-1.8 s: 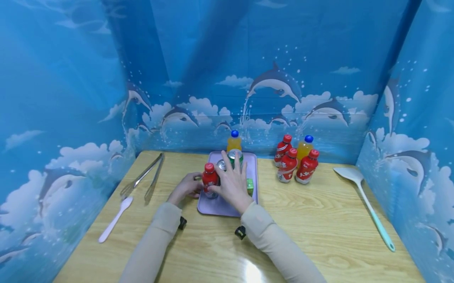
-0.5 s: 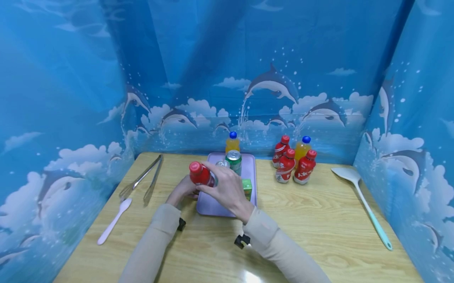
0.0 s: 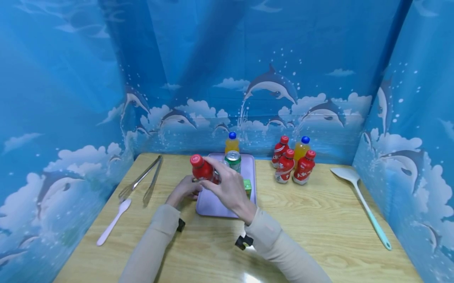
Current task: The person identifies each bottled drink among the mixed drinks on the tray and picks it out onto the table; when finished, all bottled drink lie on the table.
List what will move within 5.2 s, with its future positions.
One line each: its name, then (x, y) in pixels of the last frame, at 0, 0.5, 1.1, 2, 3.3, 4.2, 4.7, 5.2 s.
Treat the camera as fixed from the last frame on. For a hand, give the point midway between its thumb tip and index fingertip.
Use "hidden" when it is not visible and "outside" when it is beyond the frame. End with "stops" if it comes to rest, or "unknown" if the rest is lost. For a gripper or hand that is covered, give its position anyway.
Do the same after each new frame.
red drink bottle with red cap: (203, 171) (208, 168) (223, 159) (259, 156) (286, 174) stops
right hand: (201, 170) (206, 166) (222, 156) (260, 150) (289, 169) (289, 175) (290, 173) (271, 150)

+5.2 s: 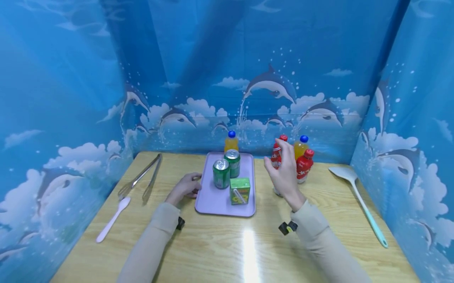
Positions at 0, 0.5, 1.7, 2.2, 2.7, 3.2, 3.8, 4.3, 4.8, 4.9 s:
orange drink bottle with blue cap: (231, 145) (231, 145) (231, 145) (231, 145) (232, 145) (233, 141) (236, 135) (241, 133) (250, 129) (251, 130)
right hand: (270, 148) (246, 138) (230, 138) (231, 139) (231, 140) (231, 135) (233, 126) (240, 122) (250, 117) (251, 117)

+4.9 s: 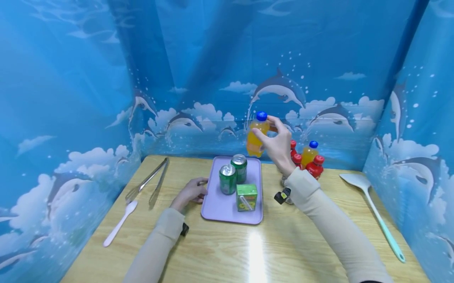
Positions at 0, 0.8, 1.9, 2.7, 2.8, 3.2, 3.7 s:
orange drink bottle with blue cap: (258, 135) (271, 151) (317, 174) (318, 184) (318, 185) (315, 189) (315, 191)
right hand: (258, 122) (274, 137) (324, 159) (322, 174) (322, 174) (319, 179) (319, 180)

